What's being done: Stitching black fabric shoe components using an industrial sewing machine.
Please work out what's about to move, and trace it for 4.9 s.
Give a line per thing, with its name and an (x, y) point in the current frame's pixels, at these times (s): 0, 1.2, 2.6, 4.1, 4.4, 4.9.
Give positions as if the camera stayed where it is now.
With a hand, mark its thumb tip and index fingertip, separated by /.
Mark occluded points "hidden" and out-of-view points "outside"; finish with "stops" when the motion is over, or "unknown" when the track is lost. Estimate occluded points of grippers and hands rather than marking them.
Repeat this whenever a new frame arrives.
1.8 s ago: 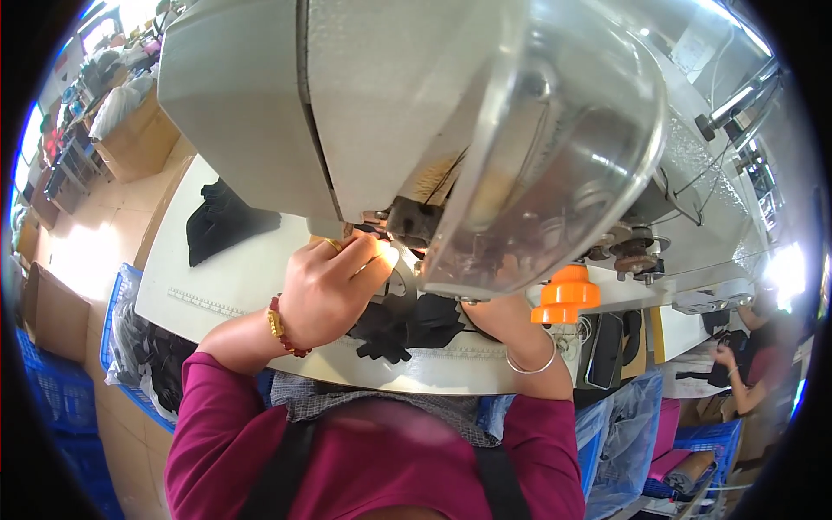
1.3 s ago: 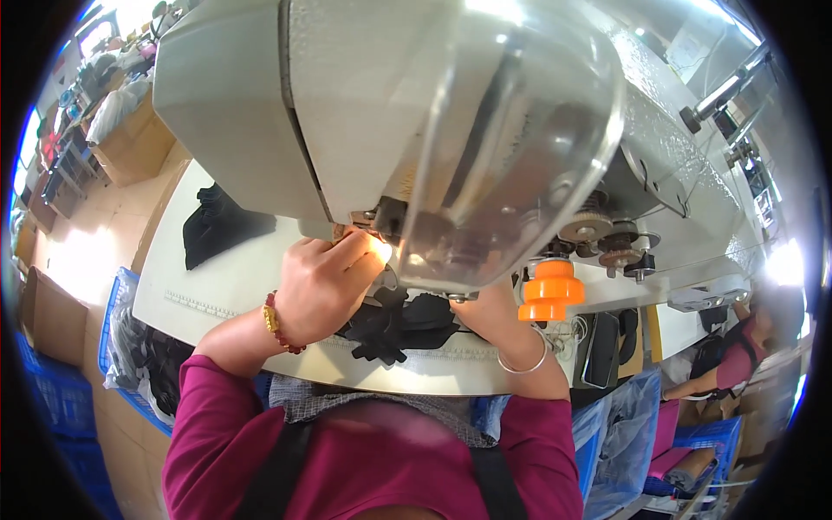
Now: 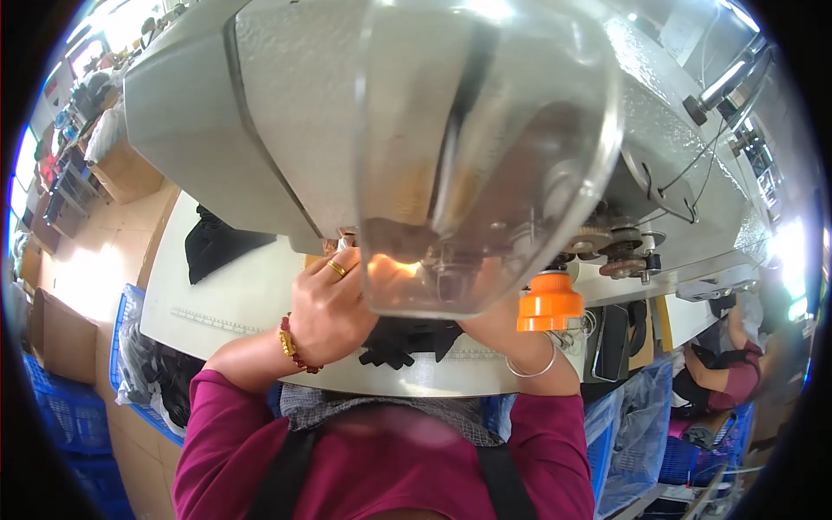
black fabric shoe upper: (422, 333) (404, 339) (397, 316) (408, 329) (397, 304) (395, 297)
left hand: (370, 297)/(384, 276) (355, 300)/(367, 282) (364, 290)/(378, 270) (372, 318)/(390, 307) (366, 305)/(385, 284) (367, 274)/(373, 271)
right hand: (434, 301)/(433, 275) (432, 317)/(420, 309) (417, 308)/(405, 282) (425, 289)/(413, 269) (401, 291)/(389, 264) (419, 299)/(415, 266)

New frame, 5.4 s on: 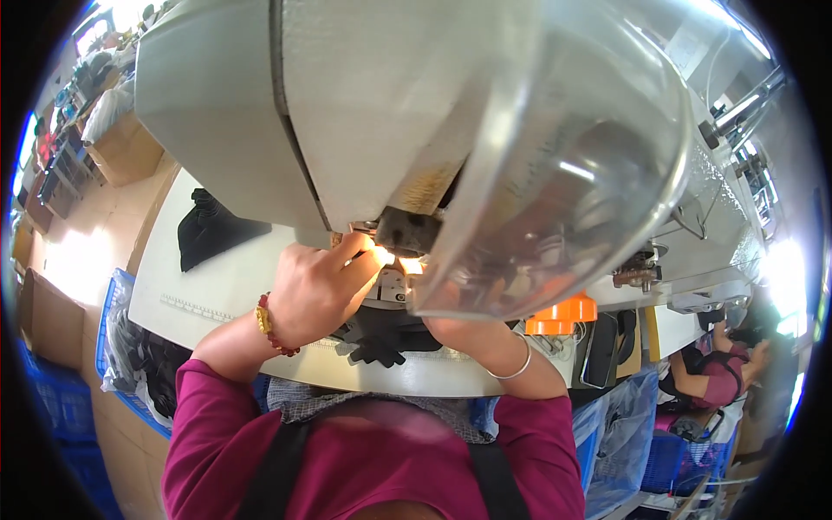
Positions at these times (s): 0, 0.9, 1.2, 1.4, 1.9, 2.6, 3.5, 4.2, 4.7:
black fabric shoe upper: (390, 264) (353, 246) (280, 213) (250, 199) (217, 221) (221, 239) stops
black fabric shoe upper: hidden (375, 320) (375, 320) (375, 320) (375, 320) (381, 325) (396, 319) (404, 320) (407, 319)
small black fabric panel: hidden (481, 318) (476, 311) (477, 315) (476, 314) (432, 276) (410, 287) hidden hidden
left hand: (367, 272)/(377, 259) (340, 195)/(344, 179) (335, 172)/(337, 162) (252, 183)/(253, 176) (203, 240)/(198, 236) (336, 316)/(335, 313) (361, 288)/(375, 281) (354, 283)/(372, 266) (366, 281)/(387, 269)
right hand: (428, 278)/(425, 260) (498, 292)/(511, 287) (479, 340)/(490, 319) (484, 343)/(495, 318) (484, 335)/(492, 318) (448, 275)/(434, 258) (442, 293)/(440, 286) (430, 293)/(434, 269) (428, 268)/(464, 275)

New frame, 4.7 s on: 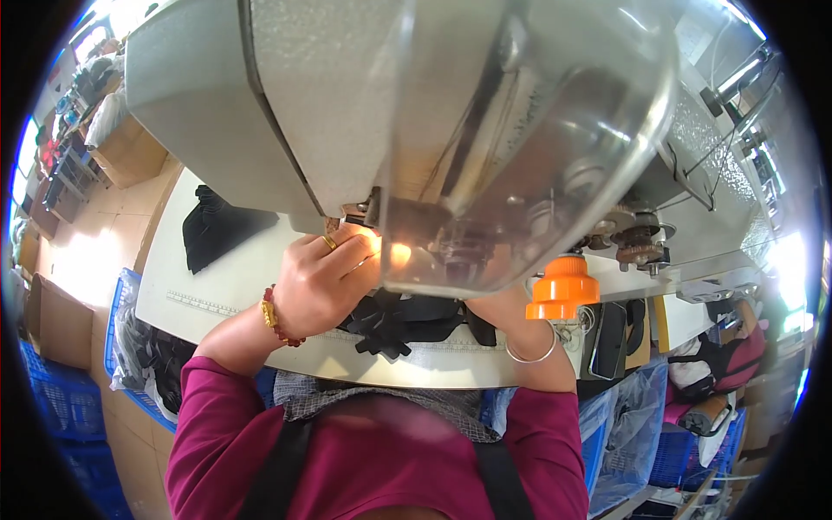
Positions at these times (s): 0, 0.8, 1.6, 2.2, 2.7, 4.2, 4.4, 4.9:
black fabric shoe upper: (410, 309) (414, 320) (393, 304) (399, 319) (393, 320) (378, 304) (379, 304) (387, 306)
left hand: (366, 272)/(387, 258) (358, 270)/(374, 263) (384, 286)/(392, 269) (390, 280)/(382, 263) (358, 272)/(364, 248) (346, 252)/(362, 235) (353, 271)/(373, 250) (360, 277)/(367, 267)
right hand: (429, 257)/(467, 264) (441, 279)/(437, 242) (440, 283)/(435, 265) (419, 297)/(413, 277) (429, 296)/(413, 274) (425, 286)/(406, 259) (419, 285)/(413, 263) (420, 289)/(407, 269)

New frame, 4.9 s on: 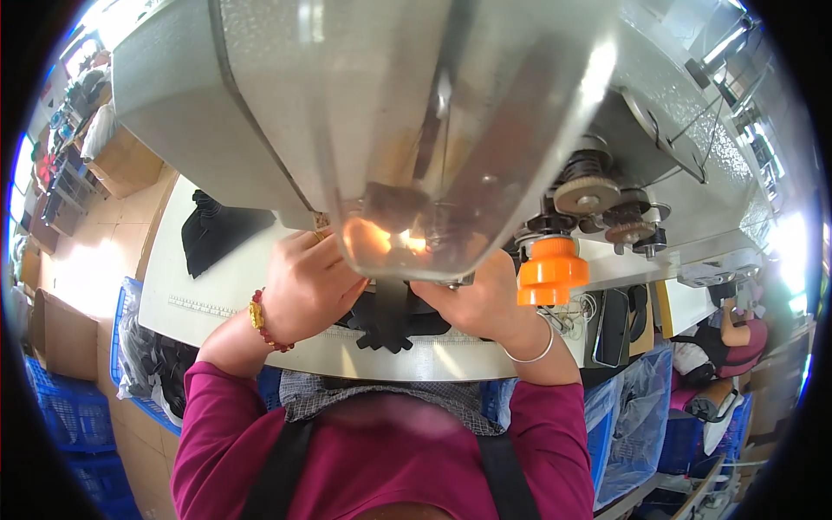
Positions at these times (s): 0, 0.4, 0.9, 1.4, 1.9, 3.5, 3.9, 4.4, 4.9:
black fabric shoe upper: (387, 299) (380, 290) (370, 274) (388, 287) (402, 278) (361, 228) (356, 226) (282, 214) (237, 208)
left hand: (360, 272)/(365, 260) (352, 269)/(359, 261) (362, 261)/(373, 243) (356, 277)/(371, 267) (368, 293)/(382, 278) (365, 251)/(367, 243) (367, 252)/(370, 238) (321, 212)/(322, 208) (311, 152)/(315, 138)
right hand: (420, 281)/(405, 261) (412, 282)/(402, 266) (425, 267)/(407, 252) (428, 259)/(422, 241) (418, 266)/(417, 245) (432, 266)/(421, 244) (431, 264)/(418, 239) (389, 266)/(393, 247) (410, 272)/(403, 256)

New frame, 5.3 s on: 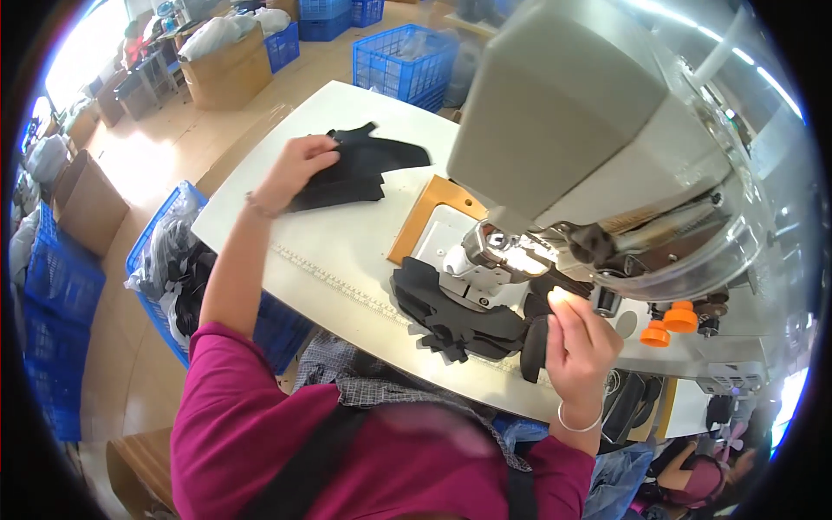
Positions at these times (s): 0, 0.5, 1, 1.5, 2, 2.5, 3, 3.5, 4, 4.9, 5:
black fabric shoe upper: (368, 156) (346, 170) (355, 191) stops
black fabric shoe upper: (455, 316) (455, 316) (465, 321) (464, 313) (498, 331) (505, 322) (502, 325) stops
small black fabric panel: (536, 344) (532, 339) (537, 326) (531, 326) (510, 293) (492, 291) (488, 287) (498, 279) (501, 284) hidden hidden
left hand: (339, 157)/(340, 155) (308, 180)/(306, 167) (404, 288)/(426, 277) (408, 263)/(417, 264) (455, 263)/(473, 256) (472, 268)/(489, 264) (466, 258)/(479, 259) (471, 260)/(471, 254) (477, 265)/(474, 262) stops
right hand: (558, 315)/(559, 302) (555, 362)/(565, 352) (516, 340)/(540, 334) (539, 332)/(547, 329) (516, 292)/(520, 277) (512, 282)/(517, 270) (511, 283)/(515, 275) (508, 272)/(512, 272) (508, 275)/(518, 273) (513, 278)/(518, 281) (514, 278)/(518, 280)

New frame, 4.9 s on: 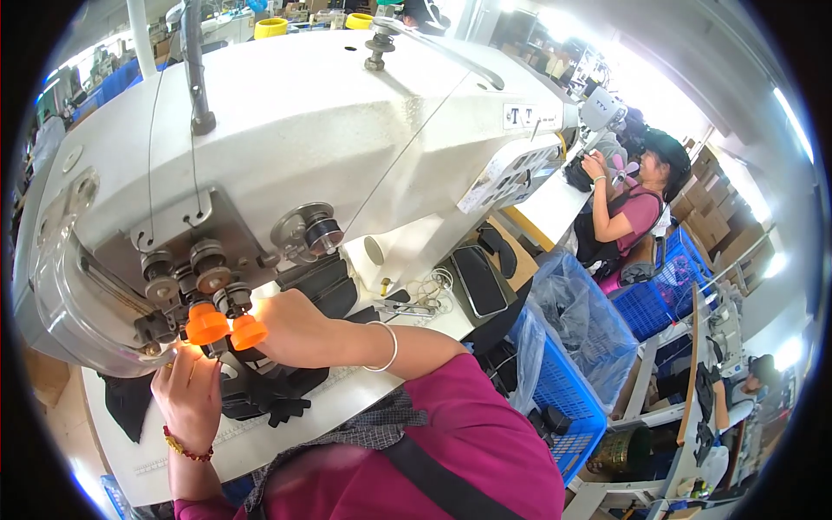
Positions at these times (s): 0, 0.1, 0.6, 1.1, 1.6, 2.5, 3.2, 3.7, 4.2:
left hand: (217, 366)/(209, 365) (217, 365)/(209, 366) (218, 368)/(211, 367) (218, 368)/(213, 371) (222, 371)/(222, 356) (213, 363)/(210, 348) (220, 369)/(216, 349) (216, 370)/(217, 354) (223, 378)/(222, 361)
right hand: (244, 338)/(252, 334) (243, 339)/(250, 334) (251, 338)/(255, 336) (268, 343)/(259, 333) (277, 339)/(267, 329) (282, 342)/(262, 334) (280, 339)/(261, 325) (277, 331)/(261, 313) (273, 329)/(286, 326)

